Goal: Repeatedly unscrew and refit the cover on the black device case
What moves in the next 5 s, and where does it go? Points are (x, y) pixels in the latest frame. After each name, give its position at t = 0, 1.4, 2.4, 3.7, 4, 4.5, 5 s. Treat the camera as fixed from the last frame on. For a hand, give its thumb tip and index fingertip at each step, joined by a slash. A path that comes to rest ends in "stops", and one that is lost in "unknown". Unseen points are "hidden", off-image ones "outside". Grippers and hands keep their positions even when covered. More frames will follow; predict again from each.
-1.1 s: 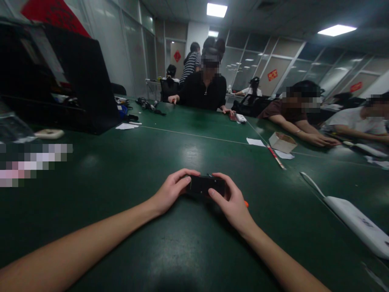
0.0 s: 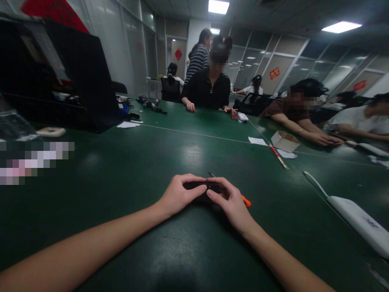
black device case with green circuit board: (201, 195) (205, 186) (206, 175) (203, 185) (196, 176) (186, 161) (185, 160)
black case cover: (201, 187) (206, 183) (208, 175) (205, 186) (199, 176) (188, 161) (187, 159)
orange and black screwdriver: (232, 191) (232, 191) (232, 191) (232, 191) (232, 191) (219, 192) (219, 192)
left hand: (208, 187)/(210, 182) (208, 192)/(203, 173) (210, 194)/(213, 185) (214, 212)/(217, 186) (208, 196)/(206, 182) (196, 178)/(195, 173) (195, 175)/(193, 173)
right hand: (208, 190)/(207, 181) (218, 181)/(215, 177) (208, 190)/(201, 186) (204, 202)/(200, 195) (210, 195)/(208, 190) (217, 195)/(215, 194) (216, 195)/(207, 187)

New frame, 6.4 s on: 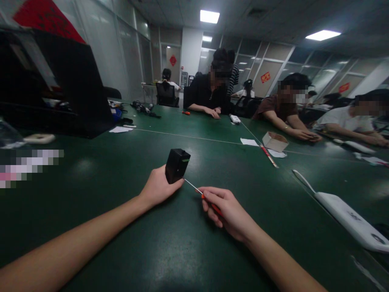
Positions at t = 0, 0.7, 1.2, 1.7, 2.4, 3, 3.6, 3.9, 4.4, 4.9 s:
black case cover: (181, 167) (182, 168) (183, 168) (184, 168) (185, 168) (187, 170) stops
orange and black screwdriver: (205, 198) (205, 196) (208, 197) (209, 185) (205, 188) (210, 189) (213, 189) (210, 189) (210, 193) (207, 189)
right hand: (202, 191)/(194, 190) (206, 200)/(197, 190) (204, 197)/(199, 188) (211, 185)/(208, 182) (207, 189)/(205, 184) (211, 191)/(208, 182) (213, 188)/(209, 182) (210, 192)/(206, 186) (206, 192)/(197, 187) (207, 196)/(200, 184)

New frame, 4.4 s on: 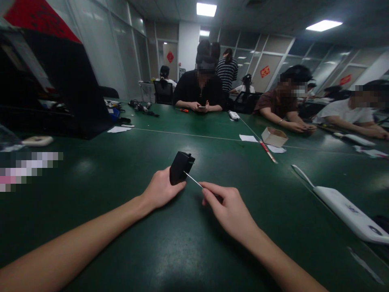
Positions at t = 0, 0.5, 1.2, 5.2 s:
black device case with green circuit board: (180, 168) (181, 168) (181, 168) (186, 196)
black case cover: (186, 170) (187, 169) (183, 168) (187, 192)
left hand: (185, 181)/(181, 177) (184, 182)/(180, 179) (189, 175)/(190, 179) unknown
right hand: (204, 189)/(196, 184) (205, 193)/(198, 182) (197, 189)/(200, 191) (196, 194)/(198, 197)

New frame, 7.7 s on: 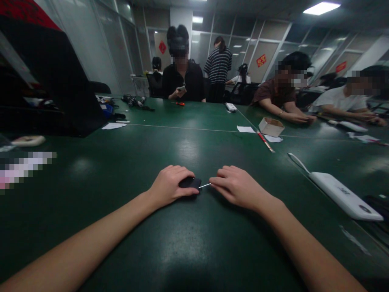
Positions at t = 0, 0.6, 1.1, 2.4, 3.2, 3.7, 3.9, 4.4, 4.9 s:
black device case with green circuit board: (188, 186) (190, 187) (194, 195) (192, 192) (195, 178) (196, 178) (198, 178) (196, 183) (196, 181)
black case cover: (188, 182) (190, 183) (195, 189) (190, 167) (170, 152) (183, 161) (190, 169) (194, 178) (194, 176)
orange and black screwdriver: (216, 182) (213, 182) (212, 185) (211, 175) stops
left hand: (199, 192)/(194, 179) (192, 192)/(192, 177) (188, 196)/(192, 181) (183, 174)/(184, 168) (164, 153)/(181, 158) (178, 169)/(187, 164) (185, 180)/(188, 167) (189, 187)/(193, 170) (189, 185)/(193, 169)
right hand: (214, 186)/(211, 185) (214, 183)/(205, 176) (212, 186)/(204, 180) (211, 187)/(204, 178) (206, 186)/(207, 173) (205, 187)/(206, 173) (205, 189)/(206, 174) stops

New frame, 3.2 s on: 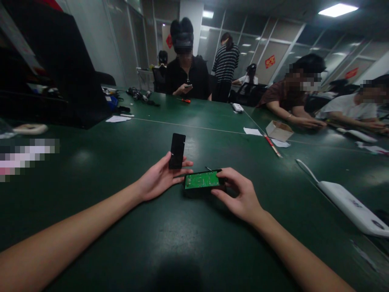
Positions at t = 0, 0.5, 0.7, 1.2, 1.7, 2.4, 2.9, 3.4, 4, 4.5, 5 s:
black device case with green circuit board: (202, 181) (204, 180) (206, 181) (204, 186) (204, 184) (208, 181) (205, 182) (198, 193) (197, 184) (189, 177) (190, 183)
black case cover: (177, 152) (191, 161) (198, 171) (202, 180) (202, 178) (207, 177) (205, 179) (198, 189) (197, 180) (190, 173) (190, 180)
left hand: (172, 152)/(188, 158) (186, 170)/(194, 165) (192, 182)/(195, 169) (196, 189)/(200, 172) (196, 188)/(200, 171) (194, 183)/(198, 164) (190, 176)/(197, 167) (199, 192)/(202, 178) (199, 189)/(195, 163) (187, 172)/(186, 160) (193, 182)/(189, 166)
right hand: (214, 190)/(216, 176) (213, 191)/(215, 177) (212, 193)/(214, 178) (212, 195)/(213, 181) (213, 194)/(214, 180) (216, 190)/(223, 167) (211, 190)/(215, 164) (198, 197)/(196, 181) (207, 184)/(205, 174) (210, 178)/(199, 173) (200, 188)/(195, 175)

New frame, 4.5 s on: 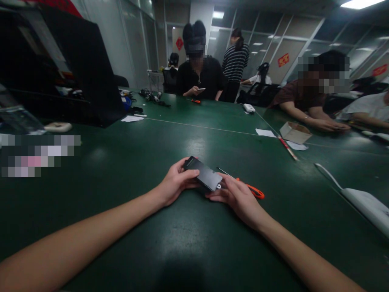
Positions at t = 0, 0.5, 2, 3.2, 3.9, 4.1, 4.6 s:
black device case with green circuit board: (202, 177) (203, 183) (213, 175) (194, 156) (192, 155) stops
black case cover: (203, 173) (203, 180) (214, 176) (198, 156) stops
orange and black screwdriver: (242, 183) (242, 183) (242, 183) (228, 190) stops
left hand: (201, 172)/(199, 160) (207, 182)/(202, 165) (227, 201)/(224, 185) (206, 172)/(203, 166) (205, 171)/(200, 168) stops
right hand: (224, 178)/(211, 173) (214, 188)/(207, 175) (218, 185)/(214, 173) (224, 183)/(215, 180) (222, 182)/(215, 181) (223, 182)/(216, 182) (225, 182)/(217, 184)

